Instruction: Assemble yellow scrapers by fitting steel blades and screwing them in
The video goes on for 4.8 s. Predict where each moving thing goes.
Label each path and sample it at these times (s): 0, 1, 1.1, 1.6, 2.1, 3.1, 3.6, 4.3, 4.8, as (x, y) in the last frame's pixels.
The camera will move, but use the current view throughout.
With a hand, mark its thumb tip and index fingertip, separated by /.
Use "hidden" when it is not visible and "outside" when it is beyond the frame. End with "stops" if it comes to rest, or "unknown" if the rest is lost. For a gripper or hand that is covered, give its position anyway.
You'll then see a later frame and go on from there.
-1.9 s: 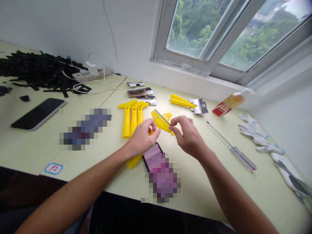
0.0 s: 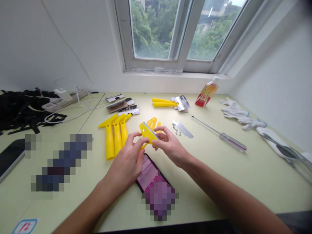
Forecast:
yellow scraper with steel blade: (145, 141) (138, 142) (138, 150) (135, 154) (132, 158) (130, 157) (131, 157) stops
left hand: (143, 149)/(149, 144) (143, 143)/(147, 134) (143, 143)/(146, 132) (136, 140)/(133, 128) (135, 143)/(132, 130) (134, 140)/(132, 129) (138, 143)/(138, 132) (139, 143)/(139, 131) (141, 142)/(138, 131)
right hand: (153, 142)/(155, 132) (180, 133)/(176, 131) (178, 132)/(175, 128) (144, 125)/(148, 123) (144, 131)/(150, 135) (146, 133)/(143, 136) (147, 130)/(151, 126) (145, 131)/(150, 124) (147, 128)/(149, 127)

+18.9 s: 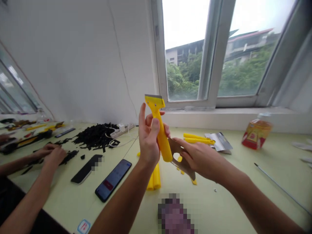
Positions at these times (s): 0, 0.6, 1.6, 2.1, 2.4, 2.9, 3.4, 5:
yellow scraper with steel blade: (159, 127) (180, 128) (184, 141) (192, 146) (181, 141) (178, 143) (172, 137) (205, 140)
cardboard packaging card: (181, 159) (189, 144) (187, 131) (193, 149) (191, 137) (191, 133) (188, 130) (223, 143)
left hand: (156, 116)/(147, 101) (181, 129)/(167, 107) (172, 138)/(176, 125) (181, 153)/(185, 154) (179, 147)/(178, 151) (177, 150)/(177, 152) (182, 133)/(171, 144) (206, 144)/(209, 138)
right hand: (182, 152)/(172, 142) (189, 135)/(183, 126) (201, 129)/(195, 121) (207, 131)/(198, 124) (206, 134)/(195, 124) (201, 128)/(195, 126) (189, 142)/(188, 128) (231, 140)/(231, 134)

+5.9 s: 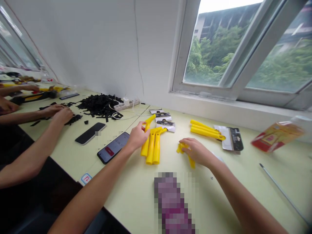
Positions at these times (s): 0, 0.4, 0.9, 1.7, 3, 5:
yellow scraper handle: (146, 129) (157, 140) (162, 143) (162, 144) (168, 154) (166, 176)
steel scraper blade: (239, 172) (239, 172) (239, 172) (239, 172) (234, 173) (179, 150)
left hand: (153, 130)/(149, 123) (161, 132)/(163, 129) (165, 136)/(168, 133) (165, 135)/(166, 131) (174, 144)/(173, 138) (181, 149)/(182, 163)
right hand: (184, 148)/(179, 142) (186, 144)/(182, 139) (221, 183)/(212, 177) (215, 177)/(207, 177) (233, 176)/(230, 161) (197, 159)/(198, 147)

